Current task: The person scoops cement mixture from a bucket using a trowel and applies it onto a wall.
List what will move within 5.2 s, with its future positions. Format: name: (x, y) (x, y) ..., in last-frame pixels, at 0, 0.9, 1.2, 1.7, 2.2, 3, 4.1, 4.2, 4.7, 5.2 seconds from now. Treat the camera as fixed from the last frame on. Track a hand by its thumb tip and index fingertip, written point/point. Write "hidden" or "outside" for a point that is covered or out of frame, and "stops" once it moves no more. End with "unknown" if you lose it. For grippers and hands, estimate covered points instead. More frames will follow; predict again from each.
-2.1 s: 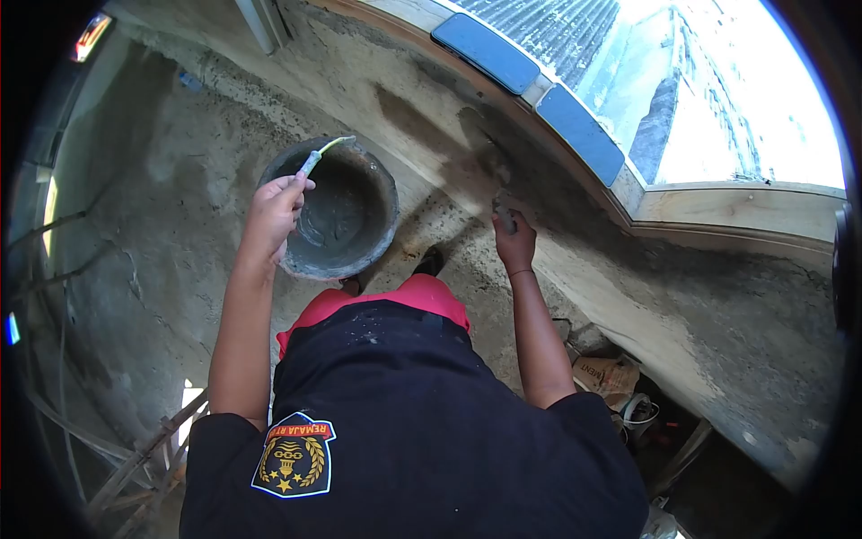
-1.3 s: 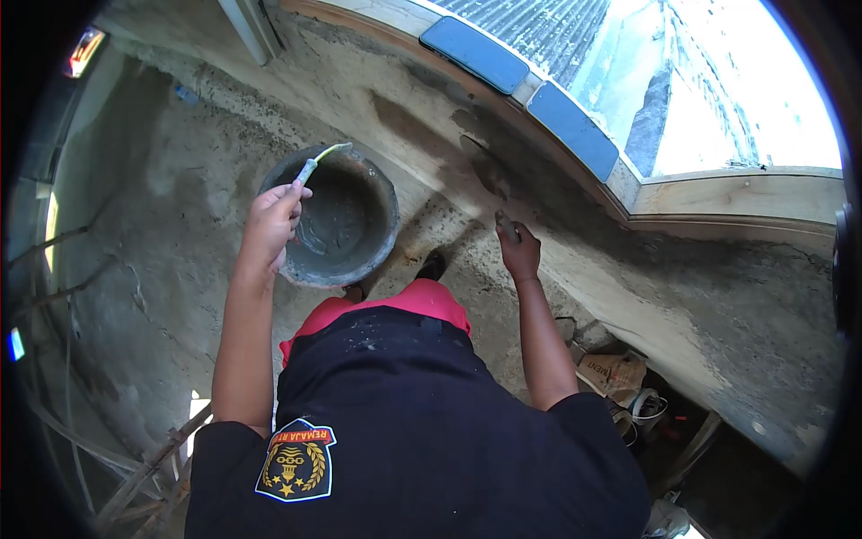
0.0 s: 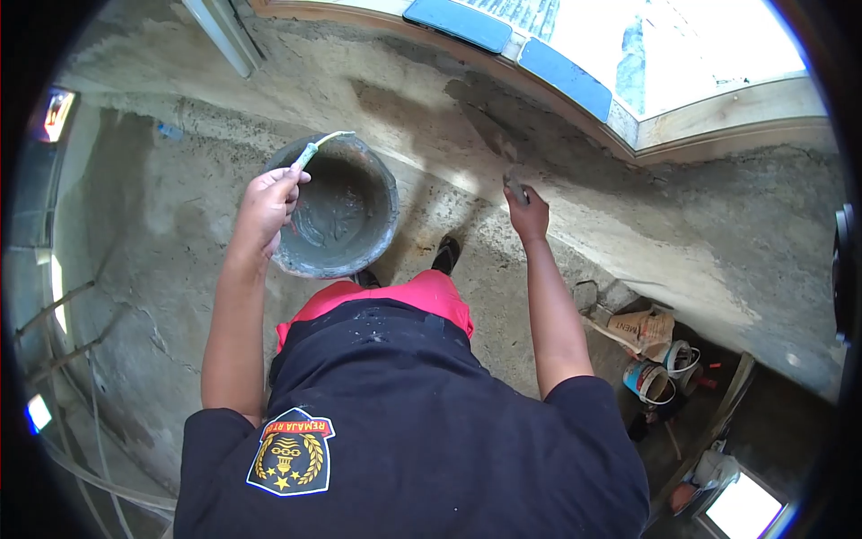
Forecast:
dark cement bucket: (334, 206) (288, 204) (293, 205) (308, 203) (336, 163) (407, 167) (400, 167) (402, 167) (404, 171) (393, 180)
pointed metal trowel: (504, 148) (365, 167) (371, 190) (387, 219) (432, 213) (483, 186) (485, 151) (485, 150) (484, 153) (493, 149)
left hand: (299, 168)/(306, 181) (302, 144)/(309, 155) (317, 126)/(320, 139) (333, 133)/(338, 145) (327, 110)/(340, 121) (386, 126)/(393, 134) (359, 136)/(367, 144) (360, 136)/(368, 144) (357, 145)/(364, 156) (353, 155)/(361, 165)
right hand: (506, 189)/(517, 190) (423, 152)/(421, 153) (425, 168)/(420, 169) (446, 224)/(436, 202) (478, 248)/(481, 228) (499, 232)/(508, 219) (484, 193)/(494, 184) (482, 191)/(494, 183) (482, 185)/(491, 179) (492, 188)/(501, 181)

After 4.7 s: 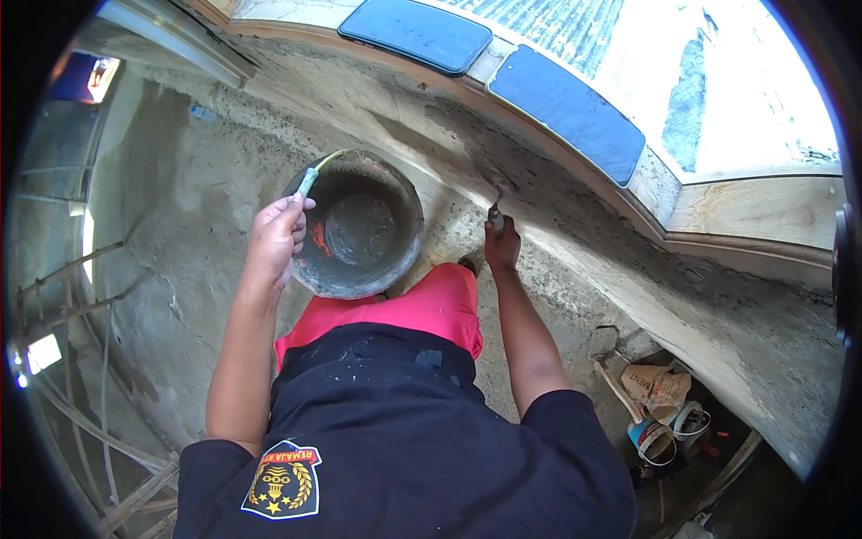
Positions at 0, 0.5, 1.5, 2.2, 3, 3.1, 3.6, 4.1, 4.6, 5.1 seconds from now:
dark cement bucket: (356, 224) (343, 234) (340, 239) (318, 246) (321, 243) (318, 242) (311, 243) (308, 247) (313, 248) (287, 254)
pointed metal trowel: (494, 185) (502, 184) (510, 180) (513, 188) (512, 184) (513, 188) (513, 201) (514, 203) (499, 203) (512, 228)
left hand: (299, 195)/(312, 205) (296, 205)/(308, 215) (297, 215)/(311, 224) (281, 223)/(293, 233) (285, 221)/(299, 229) (284, 220)/(296, 229) (274, 223)/(286, 234) (275, 226)/(289, 236) (277, 228)/(290, 239) (261, 224)/(276, 233)
right hand: (485, 223)/(499, 217) (494, 231)/(507, 222) (503, 225)/(519, 219) (503, 235)/(518, 228) (503, 235)/(518, 231) (503, 242)/(518, 237) (503, 252)/(516, 247) (511, 253)/(527, 250) (496, 251)/(511, 247) (509, 282)/(520, 278)

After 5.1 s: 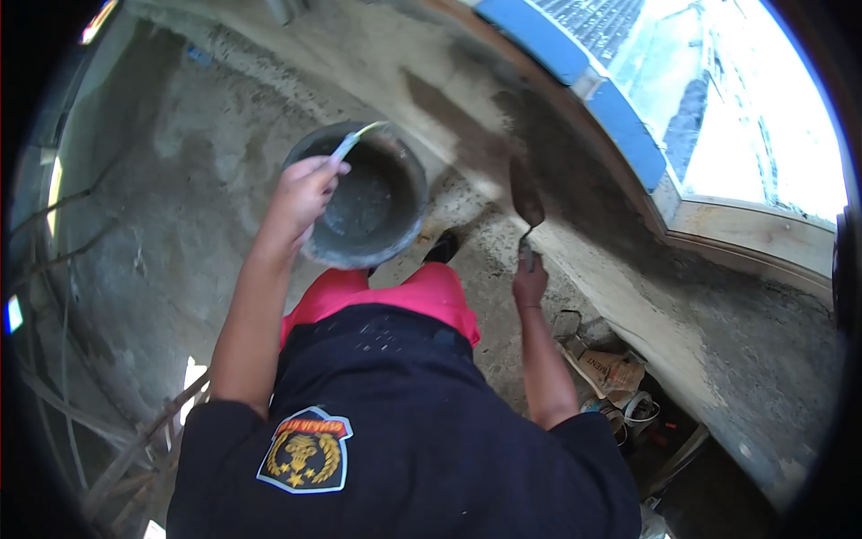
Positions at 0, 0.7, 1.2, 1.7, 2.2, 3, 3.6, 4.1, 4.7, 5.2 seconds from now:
dark cement bucket: (358, 195) (270, 202) (269, 198) (270, 185) (289, 158) (437, 184) (432, 181) (432, 197) (420, 203) (413, 207)
pointed metal trowel: (528, 208) (374, 162) (337, 203) (335, 206) (415, 215) (532, 206) (528, 182) (527, 176) (543, 184) (547, 183)
left hand: (336, 160)/(347, 173) (307, 138)/(308, 155) (292, 124)/(300, 135) (293, 136)/(304, 150) (308, 116)/(320, 130) (414, 138)/(425, 148) (413, 143)/(424, 153) (404, 160)/(411, 170) (399, 172)/(411, 181) (394, 172)/(404, 181)
right hand: (521, 254)/(528, 252) (445, 168)/(425, 151) (389, 218)/(383, 212) (362, 251)/(370, 226) (425, 274)/(442, 255) (530, 251)/(542, 241) (529, 229)/(537, 222) (527, 218)/(533, 212) (538, 225)/(546, 220) (543, 225)/(550, 221)

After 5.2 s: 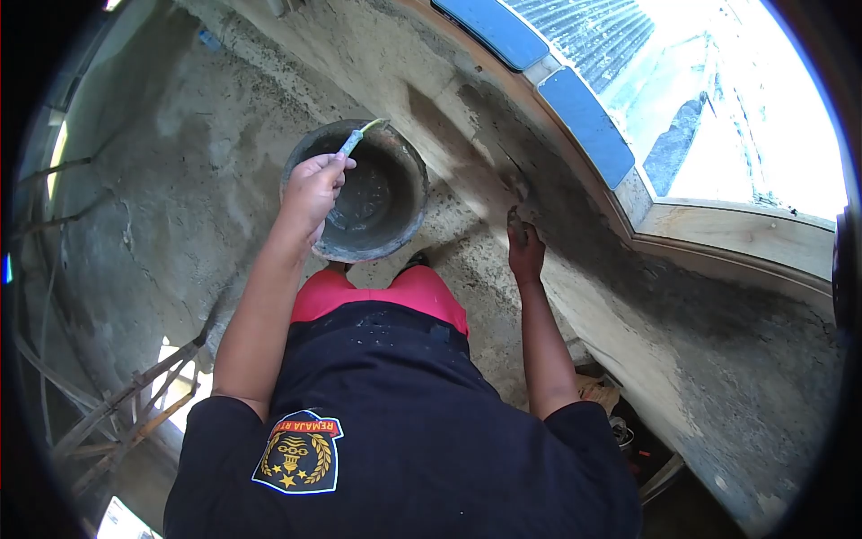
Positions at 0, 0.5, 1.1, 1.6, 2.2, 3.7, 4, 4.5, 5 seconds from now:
dark cement bucket: (358, 190) (353, 190) (346, 193) (342, 196) (326, 192) (344, 202) (341, 202) (298, 201) (235, 195)
pointed metal trowel: (516, 186) (517, 190) (518, 199) (525, 192) (519, 209) (533, 204) (513, 199) (487, 233) (335, 167)
left hand: (343, 154)/(354, 164) (338, 155)/(350, 164) (336, 159)/(348, 168) (333, 161)/(344, 172) (319, 162)/(333, 173) (319, 175)/(328, 187) (314, 173)/(323, 183) (289, 161)/(301, 173) (251, 142)/(264, 155)
right hand: (508, 229)/(518, 225) (511, 235)/(521, 231) (516, 248)/(527, 245) (519, 240)/(531, 239) (518, 254)/(528, 255) (520, 241)/(535, 247) (503, 241)/(519, 247) (485, 284)/(496, 287) (399, 185)/(388, 169)

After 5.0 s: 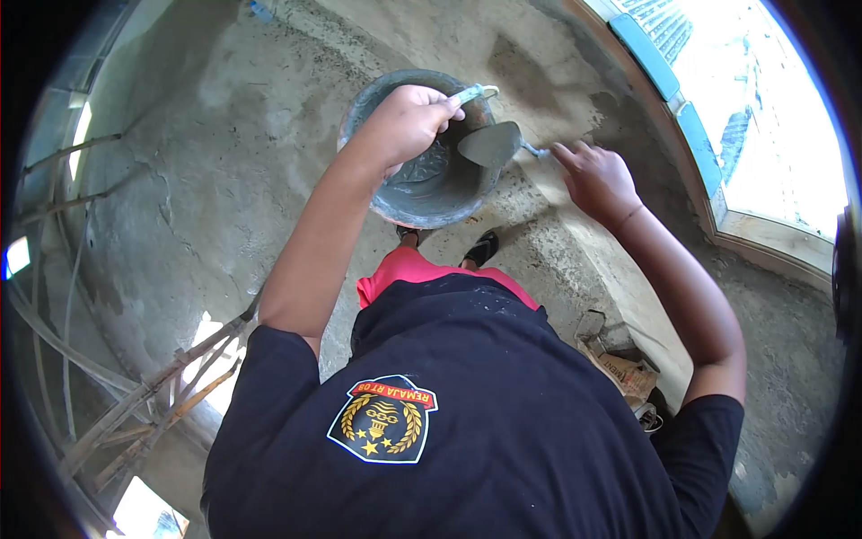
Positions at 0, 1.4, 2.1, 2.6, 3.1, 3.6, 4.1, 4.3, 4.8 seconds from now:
dark cement bucket: (422, 154) (485, 137) (546, 166) (544, 168) (551, 160) (546, 163) (541, 171) stops
pointed metal trowel: (508, 144) (532, 196) (567, 222) (584, 208) (598, 191) (604, 191) (605, 185) (608, 194) (609, 184)
left hand: (456, 103)/(461, 120) (483, 83)/(491, 100) (545, 121)/(548, 135) (546, 146)/(550, 154) (552, 143)/(557, 151) (550, 146)/(555, 156) (544, 154)/(549, 164) stops
right hand: (571, 172)/(564, 156) (559, 246)/(570, 229) (586, 264)/(596, 249) (585, 246)/(595, 243) (595, 230)/(602, 229) (598, 228)/(604, 228) (599, 218)/(605, 222) (602, 231)/(608, 233) (604, 216)/(609, 221)

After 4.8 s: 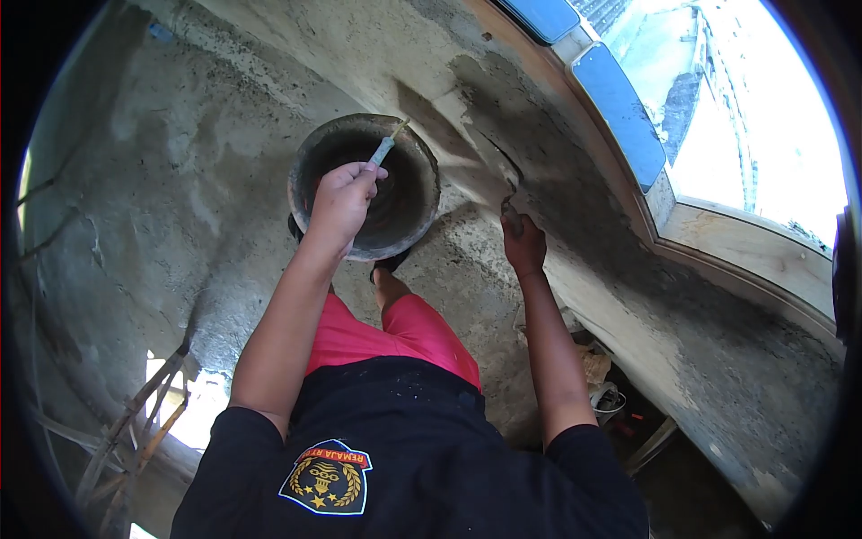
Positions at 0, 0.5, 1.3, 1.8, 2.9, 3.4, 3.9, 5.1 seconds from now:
dark cement bucket: (369, 189) (363, 189) (364, 194) (359, 197) (338, 205) (322, 211) (314, 214) (178, 203)
pointed metal trowel: (509, 174) (502, 182) (524, 190) (522, 182) (524, 194) (523, 194) (507, 180) (338, 208)
left hand: (373, 167)/(386, 178) (371, 170)/(383, 179) (372, 176)/(385, 186) (368, 180)/(382, 191) (356, 188)/(369, 199) (339, 191)/(354, 200) (314, 182)/(331, 193) (189, 129)/(206, 145)
right hand: (503, 216)/(513, 220) (502, 231)/(512, 233) (523, 238)/(532, 241) (523, 227)/(538, 230) (531, 242)/(553, 240) (529, 246)/(549, 245) (513, 228)/(533, 225) (427, 265)/(419, 236)

